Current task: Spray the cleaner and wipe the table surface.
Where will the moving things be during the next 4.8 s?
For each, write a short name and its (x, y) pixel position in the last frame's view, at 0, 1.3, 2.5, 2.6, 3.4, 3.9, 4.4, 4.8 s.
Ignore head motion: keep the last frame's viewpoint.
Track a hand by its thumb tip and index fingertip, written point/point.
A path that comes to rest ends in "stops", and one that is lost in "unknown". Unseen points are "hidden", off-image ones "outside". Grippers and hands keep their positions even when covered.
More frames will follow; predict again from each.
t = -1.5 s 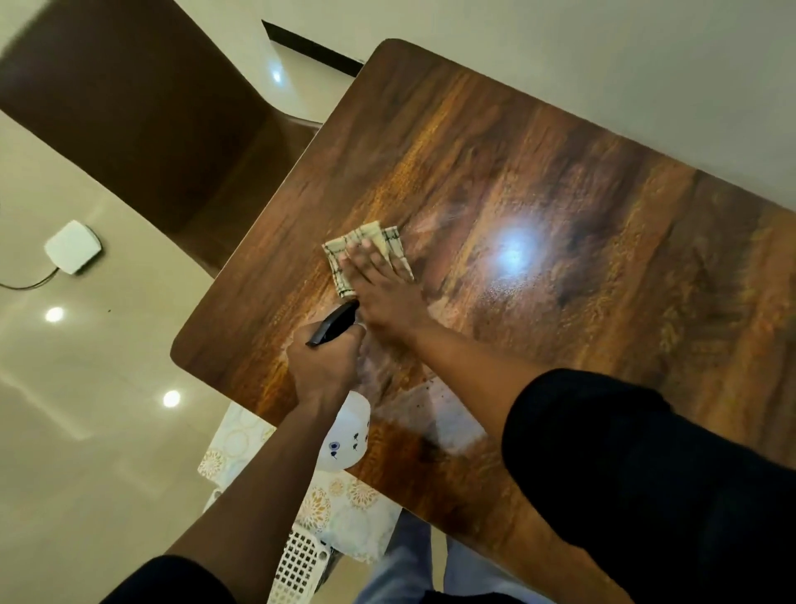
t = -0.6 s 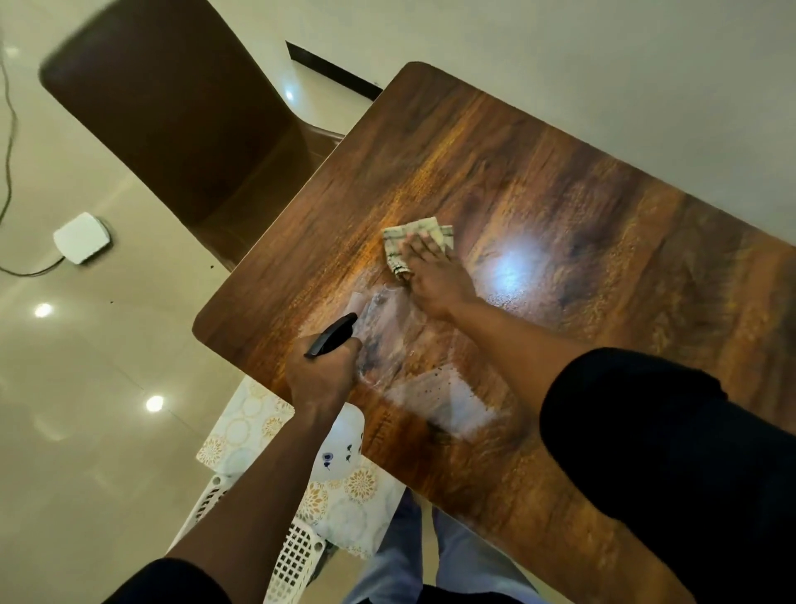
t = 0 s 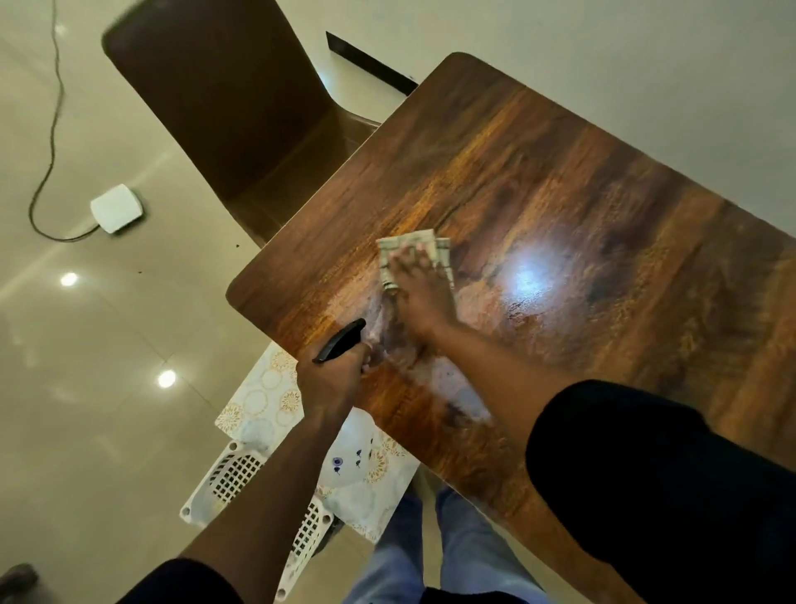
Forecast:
folded checked cloth: (414, 258) (513, 354) (597, 429) (588, 426) (501, 306) (386, 341) (553, 255) (683, 362)
white spray bottle with black nozzle: (347, 413) (354, 476) (378, 482) (377, 484) (341, 447) (321, 421) (375, 374) (424, 386)
left hand: (363, 345)/(353, 337) (399, 427)/(410, 405) (427, 438)/(424, 424) (425, 439)/(428, 425) (373, 384)/(361, 389) (346, 350)/(336, 347) (407, 316)/(397, 319) (466, 335)/(439, 322)
right hand: (395, 291)/(393, 251) (495, 391)/(501, 348) (564, 456)/(586, 415) (551, 454)/(577, 412) (476, 331)/(490, 292) (358, 386)/(360, 349) (529, 281)/(540, 248) (638, 379)/(671, 351)

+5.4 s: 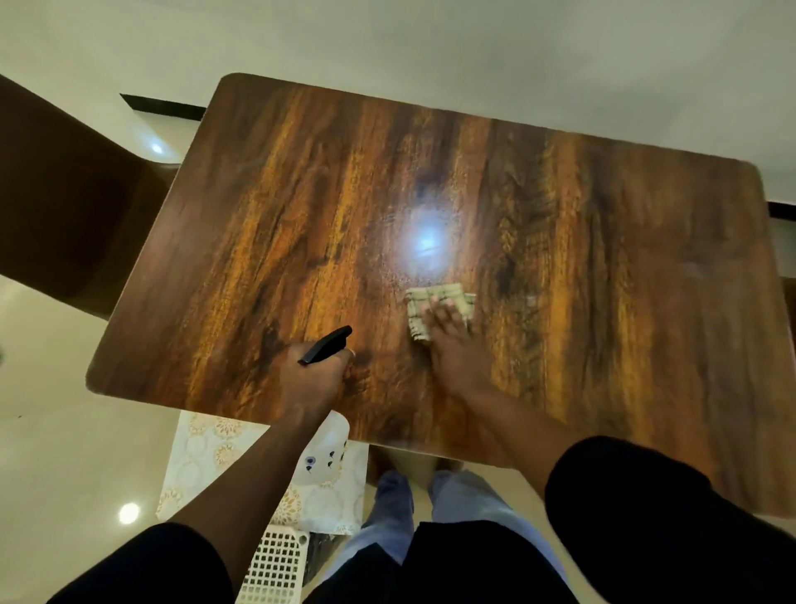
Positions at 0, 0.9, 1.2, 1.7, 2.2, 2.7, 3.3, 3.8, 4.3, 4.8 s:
folded checked cloth: (440, 309) (545, 296) (593, 288) (575, 330) (513, 427) (633, 471) (729, 506) outside outside outside
white spray bottle with black nozzle: (327, 416) (460, 439) (471, 447) (465, 476) (466, 532) (506, 565) (677, 575) (753, 563) (733, 499) (739, 474)
left hand: (351, 350)/(336, 357) (482, 374)/(459, 375) (492, 381)/(466, 380) (489, 408)/(460, 395) (488, 464)/(486, 477) (552, 505)/(540, 496) (724, 525)/(708, 514) outside/(774, 517) outside/(760, 449) outside/(758, 426)
right hand: (437, 342)/(430, 304) (535, 330)/(531, 293) (566, 316)/(571, 281) (559, 363)/(560, 323) (502, 476)/(492, 431) (622, 514)/(622, 466) (729, 557)/(707, 504) outside outside outside

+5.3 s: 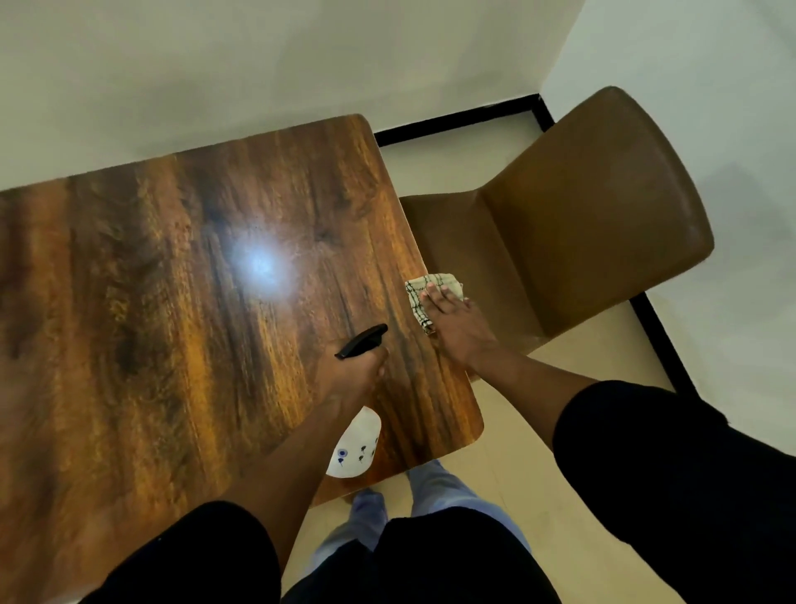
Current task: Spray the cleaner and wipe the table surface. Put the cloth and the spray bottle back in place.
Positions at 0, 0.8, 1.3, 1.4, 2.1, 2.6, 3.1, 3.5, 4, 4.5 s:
folded checked cloth: (433, 298) (422, 264) (430, 282) (421, 261) (383, 182) (306, 286) (161, 536) outside outside outside
white spray bottle with black nozzle: (359, 411) (376, 368) (379, 359) (377, 350) (350, 350) (298, 443) outside outside outside outside
left hand: (377, 357)/(378, 361) (383, 314)/(383, 312) (384, 312)/(384, 314) (382, 303)/(382, 312) (347, 293)/(334, 305) (285, 375)/(283, 369) outside outside outside outside
right hand: (430, 328)/(425, 289) (418, 290)/(415, 265) (425, 311)/(420, 279) (418, 285)/(411, 256) (384, 181)/(389, 195) (313, 279)/(302, 272) (148, 549)/(152, 508) outside outside outside

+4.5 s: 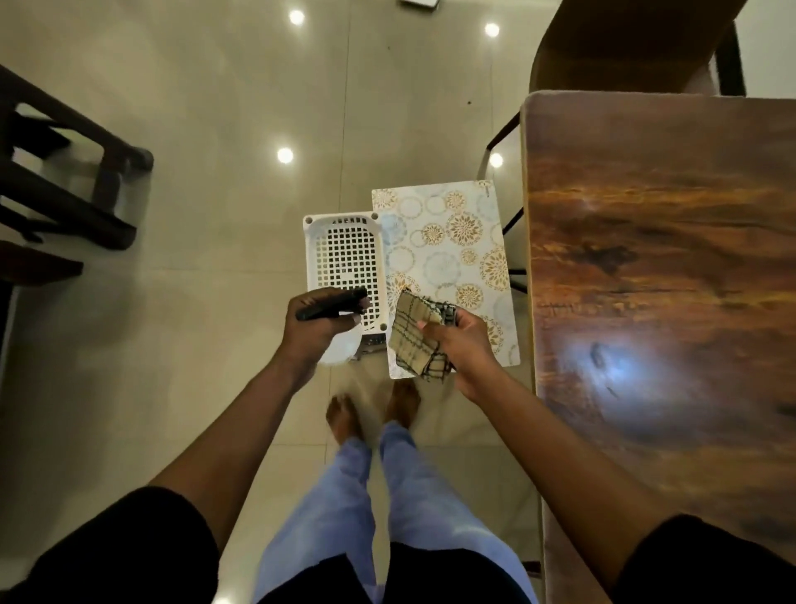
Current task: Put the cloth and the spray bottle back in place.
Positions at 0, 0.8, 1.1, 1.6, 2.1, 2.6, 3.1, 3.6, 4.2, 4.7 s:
folded checked cloth: (423, 335) (413, 300) (412, 300) (410, 300) (414, 303) (416, 302) (403, 265) (333, 238) (344, 237) (342, 244)
white spray bottle with black nozzle: (336, 326) (355, 293) (353, 293) (359, 299) stops
left hand: (353, 324)/(356, 296) (362, 303)/(376, 281) (361, 301)/(372, 279) (369, 311)/(383, 286) (383, 321)/(356, 276) (372, 332)/(356, 284) (296, 303)/(303, 280) (313, 222)/(343, 238) (332, 244)/(340, 235) (326, 246)/(327, 248)
right hand: (417, 328)/(424, 316) (410, 297)/(415, 286) (408, 296)/(413, 286) (407, 297)/(411, 287) (411, 300)/(415, 288) (412, 300)/(417, 288) (402, 266)/(403, 251) (337, 245)/(330, 229) (353, 236)/(363, 225) (358, 251)/(353, 228)

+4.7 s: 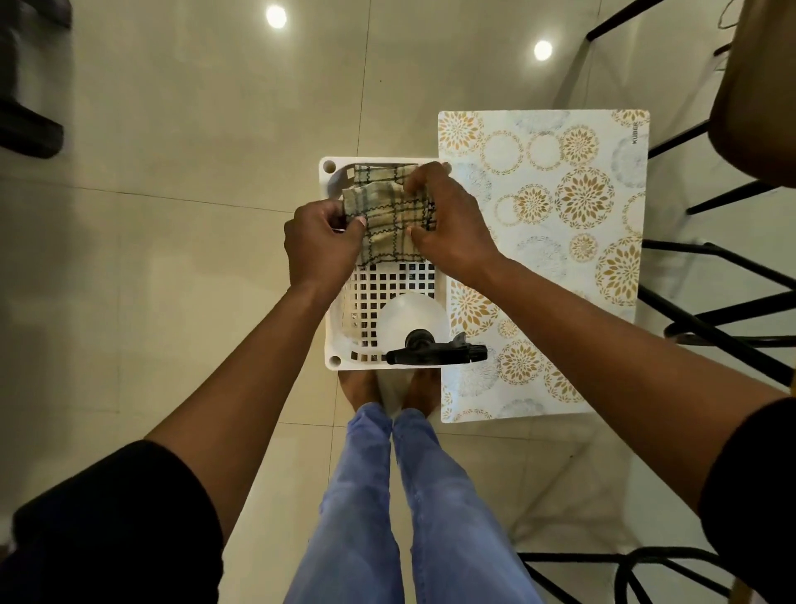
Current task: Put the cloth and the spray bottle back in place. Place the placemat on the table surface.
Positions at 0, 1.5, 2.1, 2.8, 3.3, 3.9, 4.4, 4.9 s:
white placemat with gold floral circles: (540, 266) (540, 266) (544, 275) (570, 287) (659, 339) outside outside outside
left hand: (359, 219)/(360, 220) (481, 480)/(493, 489) (455, 385)/(456, 385) (482, 393)/(483, 374) (598, 477)/(608, 440) unknown
right hand: (417, 236)/(411, 193) (517, 431)/(525, 420) (509, 396)/(503, 389) (527, 415)/(543, 398) (569, 476)/(568, 457) outside outside outside

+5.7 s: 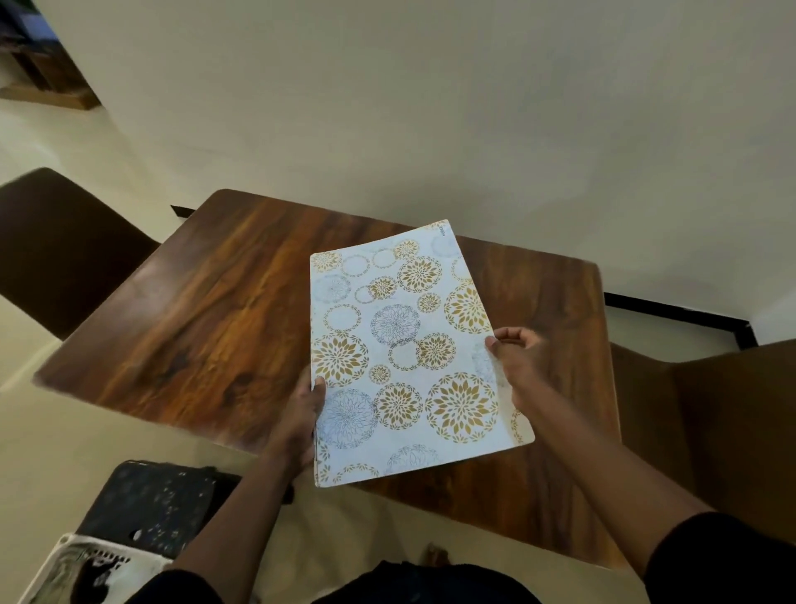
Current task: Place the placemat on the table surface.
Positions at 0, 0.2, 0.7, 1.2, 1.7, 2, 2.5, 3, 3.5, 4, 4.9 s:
white placemat with gold floral circles: (400, 334) (428, 321) (453, 311) (445, 322) (479, 340) (524, 353) (632, 381) (578, 389) (562, 385) (549, 384) (545, 384)
white placemat with gold floral circles: hidden hidden (355, 368) (365, 307) (394, 311) (426, 325) (431, 345) (446, 344) (454, 355) stops
left hand: (323, 379)/(329, 363) (347, 366)/(347, 348) (369, 338)/(372, 326) (355, 335)/(367, 324) (371, 340)/(385, 328) (382, 347)/(396, 334) (362, 359)/(369, 347) (378, 361)/(385, 347) (386, 371)/(393, 357) stops
right hand: (486, 341)/(493, 339) (516, 338)/(520, 336) (537, 346)/(540, 338) (524, 368)/(527, 362) (562, 383)/(561, 371) (609, 397)/(611, 384) (735, 440)/(737, 431) (654, 430)/(651, 418) (624, 419)/(624, 412) (613, 417)/(613, 408) (590, 417)/(604, 413)

